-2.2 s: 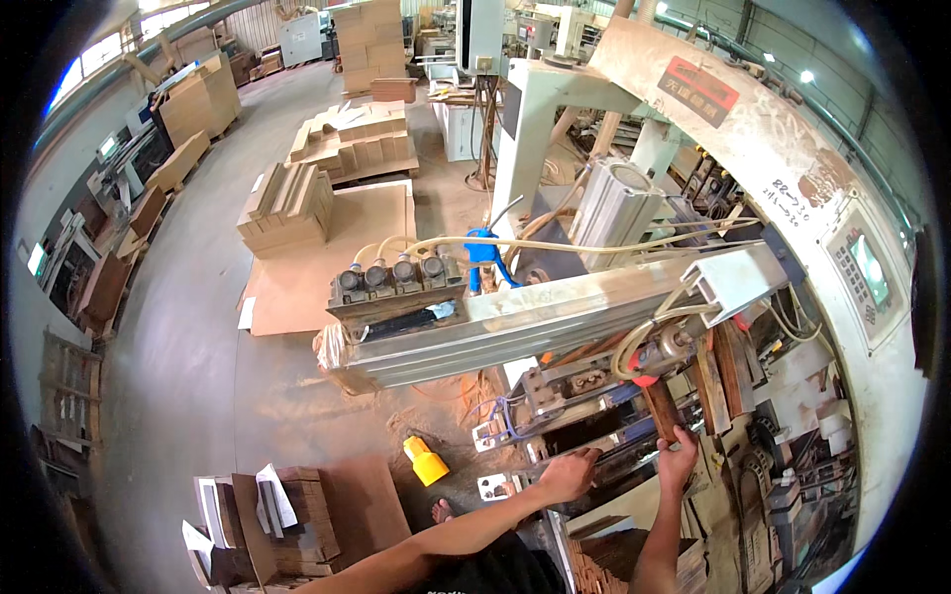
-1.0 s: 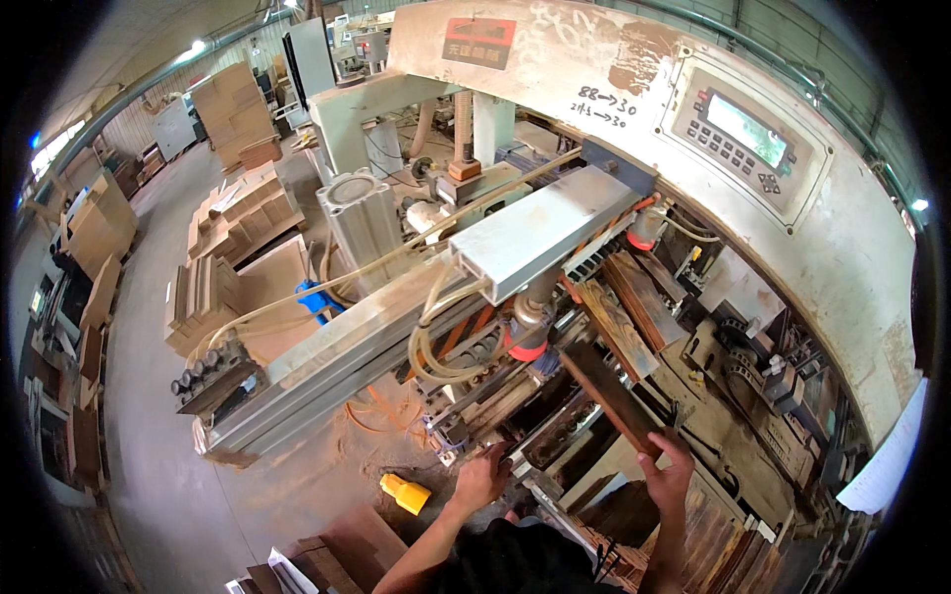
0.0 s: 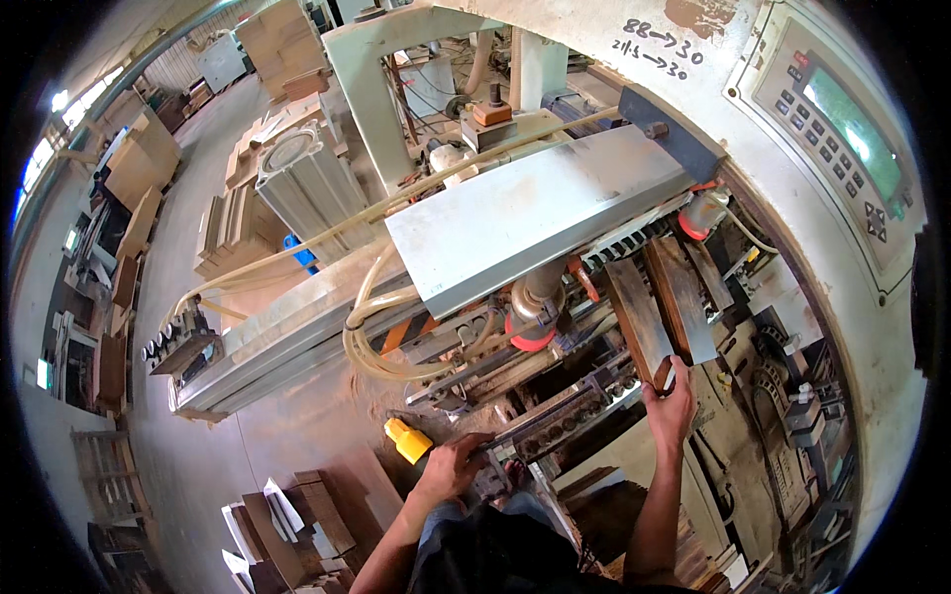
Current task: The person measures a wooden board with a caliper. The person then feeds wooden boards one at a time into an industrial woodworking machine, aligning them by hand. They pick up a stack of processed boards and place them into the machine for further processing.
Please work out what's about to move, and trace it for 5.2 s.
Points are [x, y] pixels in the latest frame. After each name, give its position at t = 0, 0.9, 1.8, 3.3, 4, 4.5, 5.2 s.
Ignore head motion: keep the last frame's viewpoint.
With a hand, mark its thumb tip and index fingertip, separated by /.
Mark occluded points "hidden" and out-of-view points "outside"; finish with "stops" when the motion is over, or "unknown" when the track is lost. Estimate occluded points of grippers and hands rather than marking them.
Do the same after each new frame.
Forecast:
dark wooden board: [684, 300] [686, 329] [573, 378] [569, 375] [584, 365] stops
left hand: [486, 459]/[489, 438] [487, 453]/[492, 433] [566, 391]/[559, 387] [561, 375]/[552, 391] [505, 447]/[499, 432] [506, 451]/[508, 428] [505, 451]/[507, 427]
right hand: [646, 384]/[675, 358] [692, 399]/[708, 382] [585, 446]/[612, 423] [600, 459]/[609, 408] [614, 405]/[627, 389] [617, 398]/[633, 387] [609, 397]/[627, 387]

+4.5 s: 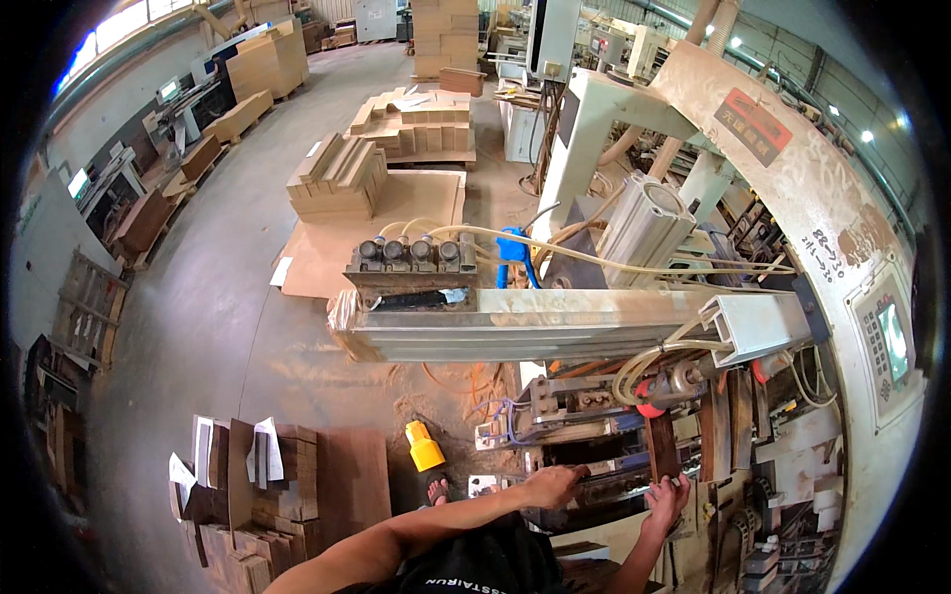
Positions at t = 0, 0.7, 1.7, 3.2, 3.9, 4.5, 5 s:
dark wooden board: [661, 444] [658, 442] [661, 444] [722, 425] stops
dark wooden board: [741, 420] [741, 420] [741, 420] [744, 412] [625, 472] [657, 453] [660, 443]
left hand: [578, 491]/[583, 473] [576, 490]/[584, 471] [572, 489]/[582, 471] [565, 492]/[576, 472] [587, 480]/[575, 472] [644, 449]/[633, 451] [637, 432]/[625, 438]
right hand: [669, 478]/[680, 474] [665, 475]/[676, 473] [647, 476]/[668, 465] [736, 453]/[750, 443] [615, 523]/[632, 513] [645, 507]/[667, 493] [646, 509]/[668, 477]

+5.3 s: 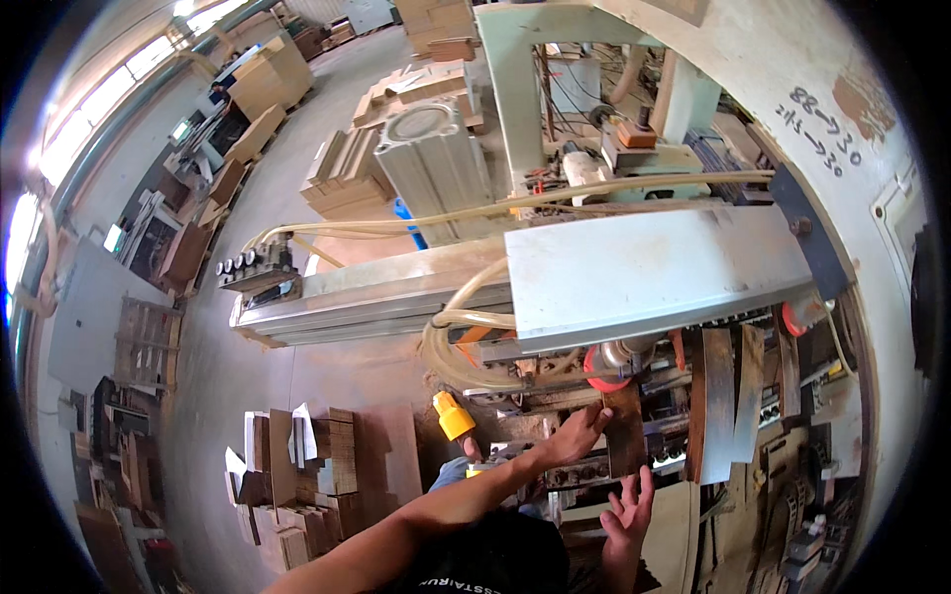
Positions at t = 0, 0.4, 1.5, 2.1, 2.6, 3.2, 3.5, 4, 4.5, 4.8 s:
dark wooden board: [624, 428] [622, 432] [627, 428] [626, 433] [623, 436] [619, 431] [617, 481] [722, 423] [719, 404] [720, 402]
left hand: [613, 408]/[606, 417] [615, 408]/[607, 417] [542, 472]/[551, 447] [543, 467]/[551, 443] [544, 463]/[549, 444] [550, 466]/[553, 442] [550, 470]/[551, 446] stops
right hand: [602, 513]/[647, 468] [608, 508]/[647, 466] [644, 463]/[658, 461] [637, 459]/[654, 459] [632, 460]/[646, 452] [611, 458]/[644, 444] [626, 532]/[659, 522] [704, 474]/[730, 470] [735, 474]/[722, 462] [734, 459]/[723, 461]

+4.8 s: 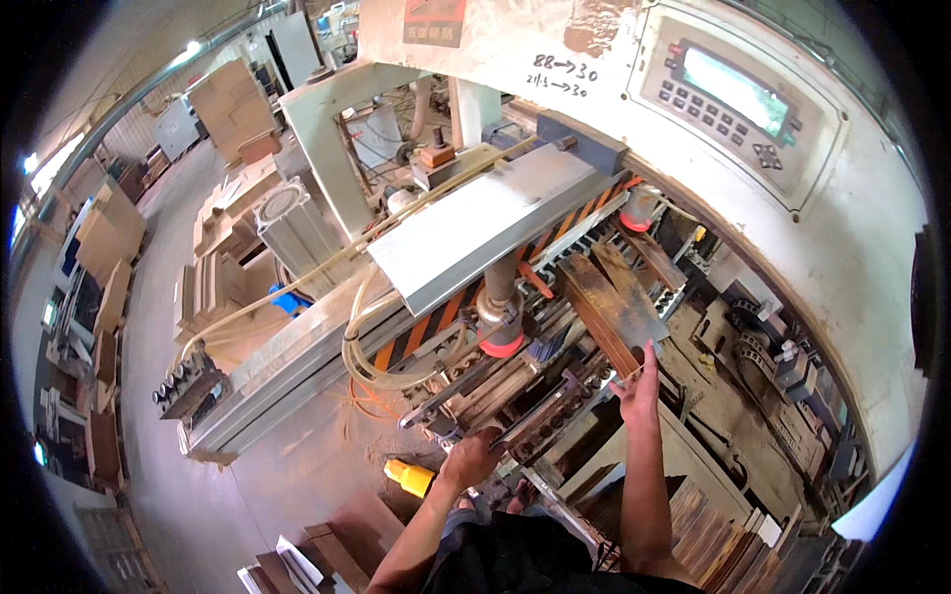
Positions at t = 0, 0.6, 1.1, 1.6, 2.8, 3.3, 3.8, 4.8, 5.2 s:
dark wooden board: [630, 291] [629, 285] [632, 286] [623, 378] [545, 378] [545, 375] [545, 377] [575, 363] [580, 363]
left hand: [507, 446]/[500, 434] [506, 445]/[498, 436] [506, 447]/[497, 438] [518, 443]/[501, 435] [525, 381]/[525, 391] [533, 377]/[529, 393] [531, 378]/[530, 387] [517, 448]/[513, 430] [524, 447]/[514, 428]
right hand: [656, 343]/[652, 355] [662, 330]/[661, 330] [649, 326]/[658, 299] [647, 441]/[662, 410] [561, 452]/[579, 400] [581, 450]/[582, 402] [581, 429]/[592, 397] [604, 389]/[616, 378] [606, 388]/[618, 378]

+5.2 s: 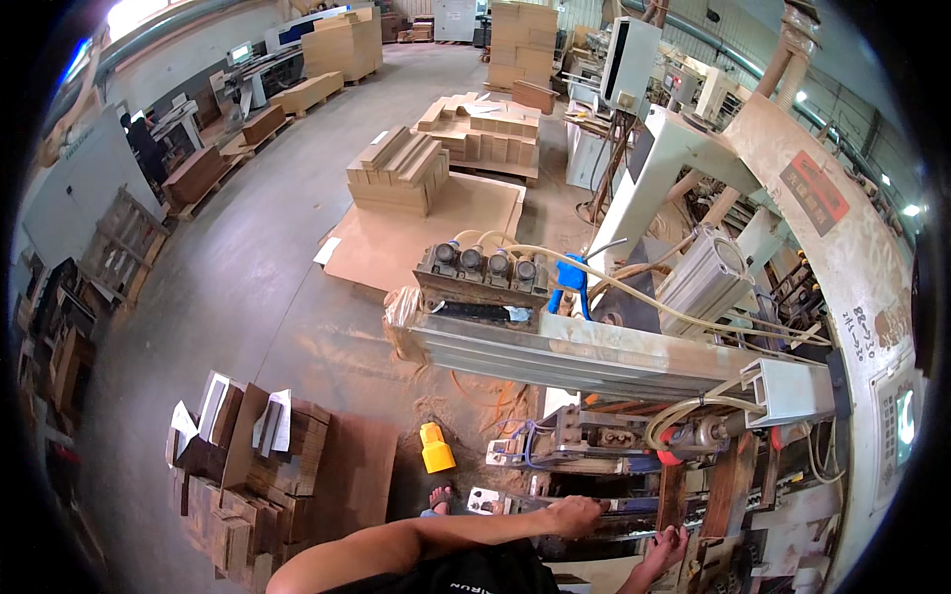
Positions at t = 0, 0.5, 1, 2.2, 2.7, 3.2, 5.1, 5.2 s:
dark wooden board: [672, 496] [671, 497] [670, 490] [746, 477] stops
dark wooden board: hidden hidden hidden hidden [728, 479] [718, 564] [649, 492] [651, 492]
left hand: [596, 525]/[600, 506] [597, 525]/[602, 504] [592, 525]/[593, 504] [586, 520]/[583, 501] [581, 518]/[578, 500] [589, 525]/[586, 506] [638, 484]/[619, 493] [636, 485]/[618, 492]
right hand: [672, 528]/[681, 527] [669, 526]/[676, 515] [644, 520]/[668, 510] [731, 523]/[746, 519] [722, 521]/[718, 518] outside [651, 567]/[661, 527] [651, 567]/[663, 526]

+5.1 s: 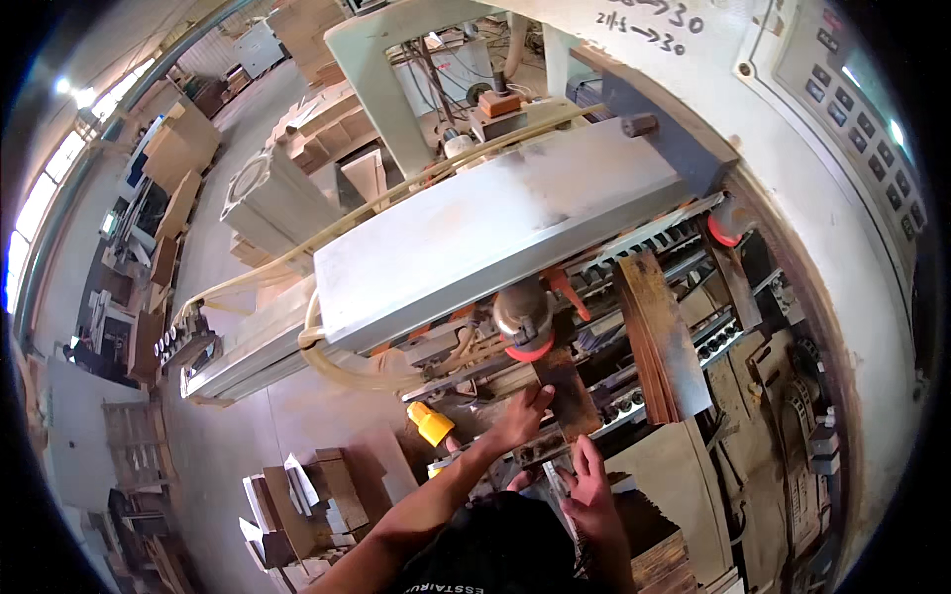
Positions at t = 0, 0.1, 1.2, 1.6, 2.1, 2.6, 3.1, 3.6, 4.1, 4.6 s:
dark wooden board: [566, 392] [570, 391] [593, 382] [605, 381] [595, 383] [571, 388] [561, 379] [605, 467] [682, 329] [683, 318]
left hand: [552, 386]/[546, 400] [552, 387]/[546, 400] [527, 442]/[518, 425] [518, 452]/[512, 432] [516, 451]/[514, 427] [506, 444]/[505, 422] [491, 435]/[487, 427] [500, 448]/[497, 428] [508, 451]/[504, 427] [511, 452]/[506, 431]
right hand: [568, 499]/[591, 433] [568, 499]/[592, 432] [608, 427]/[628, 409] [619, 423]/[639, 410] [609, 424]/[630, 409] [567, 423]/[594, 403] [558, 422]/[583, 401] [619, 527]/[647, 506] [690, 410]/[716, 394] [707, 392]/[695, 381]

